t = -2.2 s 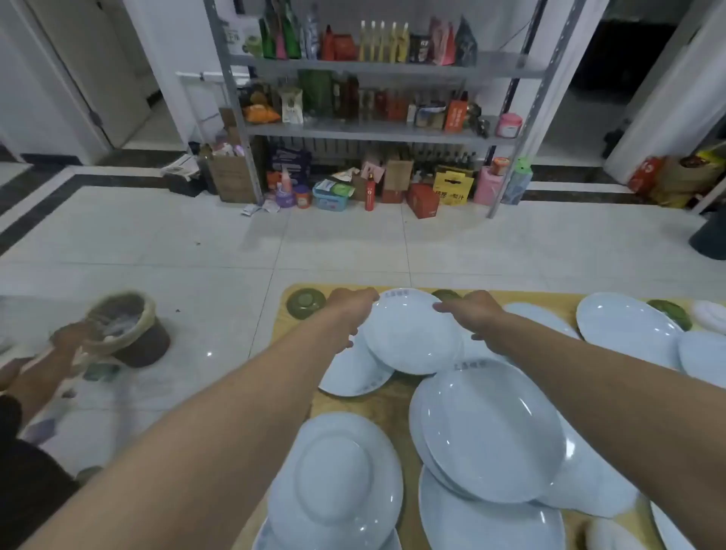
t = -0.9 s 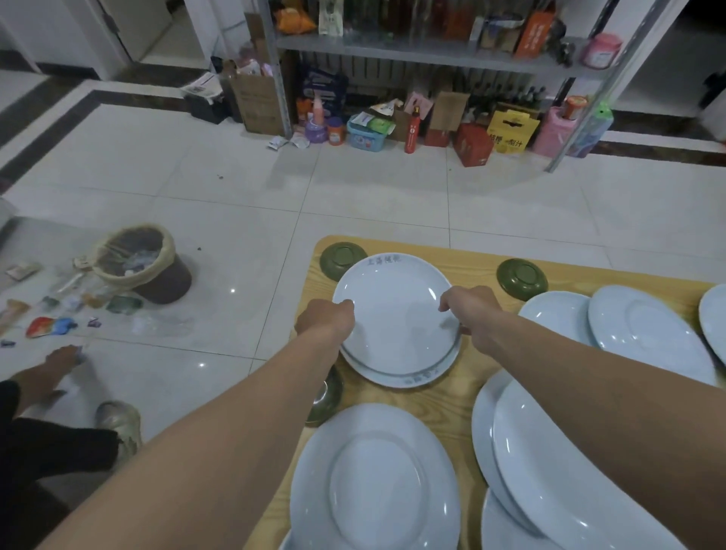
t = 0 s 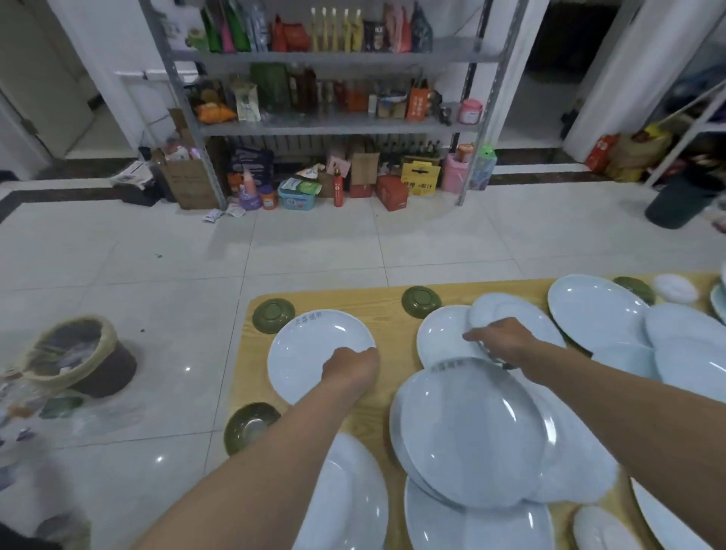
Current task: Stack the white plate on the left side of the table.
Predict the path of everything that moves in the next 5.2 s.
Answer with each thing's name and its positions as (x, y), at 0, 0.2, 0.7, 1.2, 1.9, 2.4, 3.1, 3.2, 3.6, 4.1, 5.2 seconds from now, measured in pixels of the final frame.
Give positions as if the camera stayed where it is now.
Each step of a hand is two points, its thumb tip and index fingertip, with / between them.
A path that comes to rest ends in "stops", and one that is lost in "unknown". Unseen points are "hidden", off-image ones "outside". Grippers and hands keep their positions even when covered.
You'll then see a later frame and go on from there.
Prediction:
white plate with lettered rim: (473, 431) (472, 433) (472, 416) (366, 341) (328, 362) (326, 360) (317, 354) stops
white plate with lettered rim: (561, 442) (561, 442) (561, 442) (561, 442) (561, 442) (561, 442) (561, 442) (561, 442) (561, 442) (569, 442) (552, 354)
left hand: (371, 348)/(359, 360) (408, 377)/(397, 389) (423, 374)/(420, 386) (317, 300)/(321, 312) (280, 309)/(283, 332) (292, 310)/(285, 338) (483, 319)/(475, 335) (506, 337)/(485, 349) (502, 381)/(469, 386) (496, 378)/(482, 388) (437, 303)/(433, 322)
right hand: (462, 333)/(476, 340) (498, 373)/(511, 380) (497, 360)/(510, 368) (392, 290)/(398, 299) (346, 317)/(358, 327) (349, 320)/(368, 324) (613, 330)/(620, 340) (638, 356)/(647, 366) (588, 406)/(596, 410) (580, 407)/(582, 414) (559, 289)/(536, 318)

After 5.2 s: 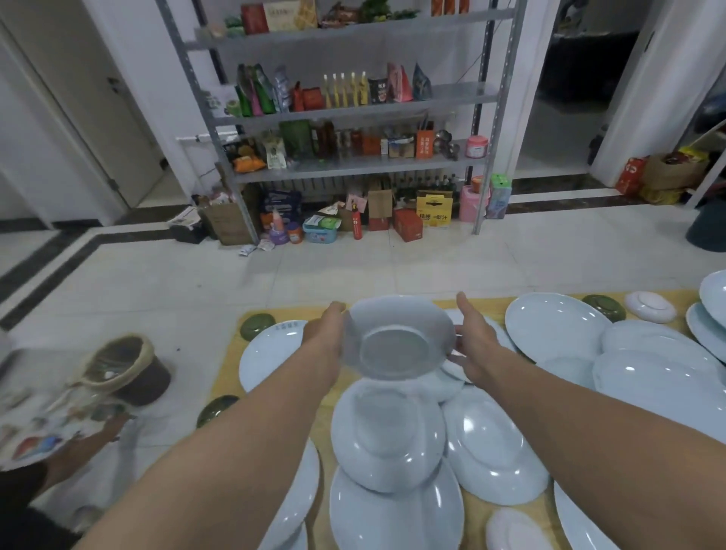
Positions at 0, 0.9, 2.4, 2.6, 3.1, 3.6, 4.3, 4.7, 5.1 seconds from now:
white plate with lettered rim: (398, 338) (275, 351) (258, 361) (258, 361) (258, 361) (258, 361) (258, 361) hidden hidden
white plate with lettered rim: (387, 433) (387, 433) (381, 430) (378, 431) (331, 351) (280, 334) (256, 343) (240, 344) (214, 374)
left hand: (345, 305)/(346, 323) (220, 327)/(232, 342) (336, 397)/(337, 414) (339, 395)/(341, 413) (276, 328)/(284, 342) (243, 352)/(243, 330) (240, 339)/(242, 340) (234, 344)/(235, 348) (192, 392)/(197, 403)
right hand: (453, 295)/(445, 322) (321, 342)/(329, 337) (407, 381)/(426, 386) (404, 384)/(417, 391) (376, 303)/(384, 326) (342, 324)/(349, 312) (320, 341)/(335, 330) (322, 343)/(335, 344) (318, 370)/(337, 376)

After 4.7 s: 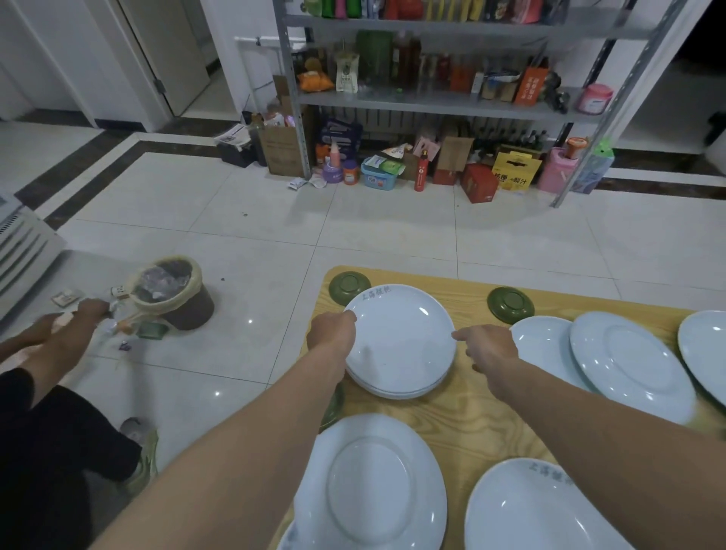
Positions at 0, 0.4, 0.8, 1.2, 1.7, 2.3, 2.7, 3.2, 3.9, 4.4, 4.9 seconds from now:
white plate with lettered rim: (399, 338) (420, 407) (420, 407) (420, 407) (420, 407) (420, 407) (420, 407) hidden hidden hidden hidden
white plate with lettered rim: (370, 488) (370, 488) (370, 488) (374, 496) (368, 450) (399, 312) (398, 334) stops
white plate with lettered rim: (289, 538) (289, 538) (289, 538) (289, 538) (289, 538) (289, 538) (289, 538) (289, 538) (289, 538) outside outside
left hand: (349, 315)/(349, 321) (311, 378)/(310, 387) (311, 444)/(312, 464) (308, 440)/(313, 459) (299, 388)/(303, 401) (325, 336)/(333, 320) (347, 369)/(351, 329) (345, 371)/(345, 330) (321, 396)/(314, 383) outside outside
right hand: (456, 334)/(465, 335) (469, 377)/(480, 383) (424, 439)/(438, 442) (419, 438)/(437, 457) (433, 388)/(435, 406) (474, 341)/(470, 335) (457, 356)/(459, 326) (451, 363)/(451, 337) (441, 392)/(451, 380) (400, 508)/(418, 495) (377, 527)/(394, 501)

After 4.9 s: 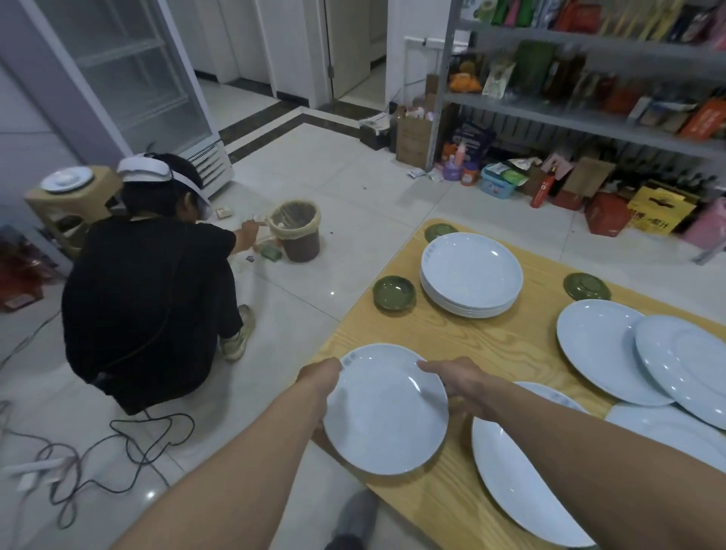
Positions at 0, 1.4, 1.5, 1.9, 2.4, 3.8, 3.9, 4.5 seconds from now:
white plate with lettered rim: (386, 408) (472, 263) stops
white plate with lettered rim: (686, 365) (686, 365) (686, 365) (686, 365) (686, 365) (687, 361) (684, 352) (644, 232)
left hand: (349, 367)/(346, 376) (450, 222)/(439, 242) (449, 227)/(441, 242) (481, 220)/(468, 234) (690, 272)/(664, 288) (667, 335)/(635, 322) (654, 331)/(621, 317) (570, 201)/(589, 201)
right hand: (413, 361)/(427, 371) (505, 248)/(505, 264) (506, 246)/(506, 262) (565, 239)/(568, 260) outside unknown

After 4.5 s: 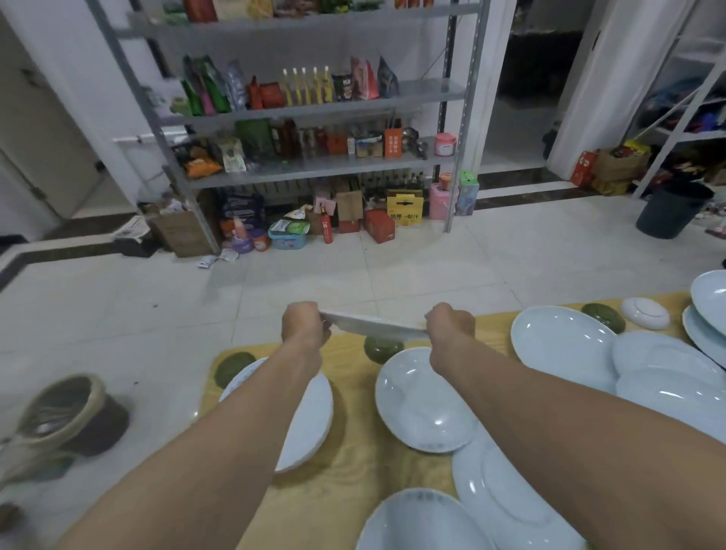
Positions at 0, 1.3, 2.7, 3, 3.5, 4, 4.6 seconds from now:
white plate with lettered rim: (377, 327) (260, 414) (266, 417) (266, 417) hidden hidden hidden
white plate with lettered rim: (425, 399) (425, 399) (404, 375) (325, 372) (271, 407) stops
left hand: (312, 317)/(326, 312) (222, 383)/(221, 384) (357, 340)/(358, 359) (267, 334)/(277, 353) (213, 369)/(224, 390) (219, 378)/(221, 398) (389, 375)/(381, 395)
right hand: (434, 315)/(432, 320) (309, 385)/(341, 372) (426, 340)/(438, 347) (354, 335)/(366, 339) (289, 369)/(311, 372) (284, 369)/(311, 372) (442, 398)/(464, 406)

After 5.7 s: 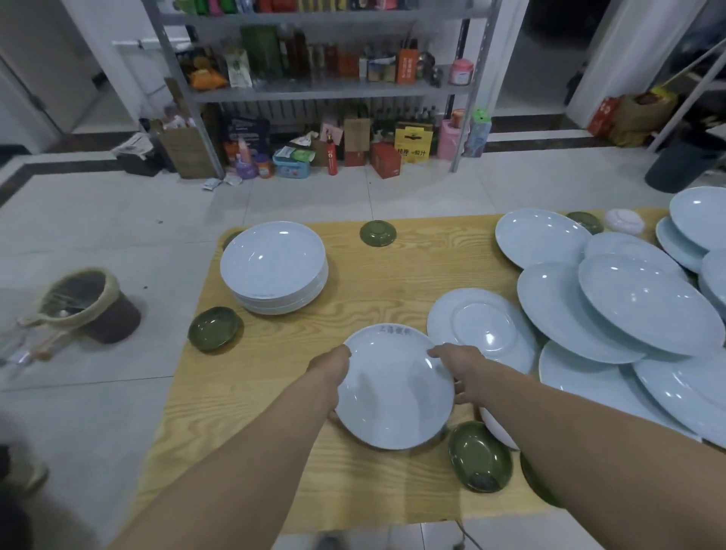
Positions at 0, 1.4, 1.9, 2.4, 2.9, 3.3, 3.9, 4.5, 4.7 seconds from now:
white plate with lettered rim: (394, 386) (273, 264) (267, 260) stops
white plate with lettered rim: (482, 332) (482, 332) (482, 332) (479, 332) (428, 304) (426, 308) (391, 208) (257, 236) (267, 251)
left hand: (351, 354)/(355, 365) (232, 237)/(230, 251) (383, 263)/(383, 239) (444, 316)/(423, 301) (414, 300)/(384, 301) (416, 303)/(385, 306) (361, 220)/(336, 197) (199, 210)/(219, 211) (214, 216)/(236, 232)
right hand: (429, 354)/(439, 356) (292, 239)/(316, 241) (423, 296)/(444, 271) (461, 333)/(487, 343) (442, 304)/(470, 304) (432, 306)/(456, 319) (446, 205)/(431, 214) (308, 213)/(317, 216) (309, 222)/(322, 223)

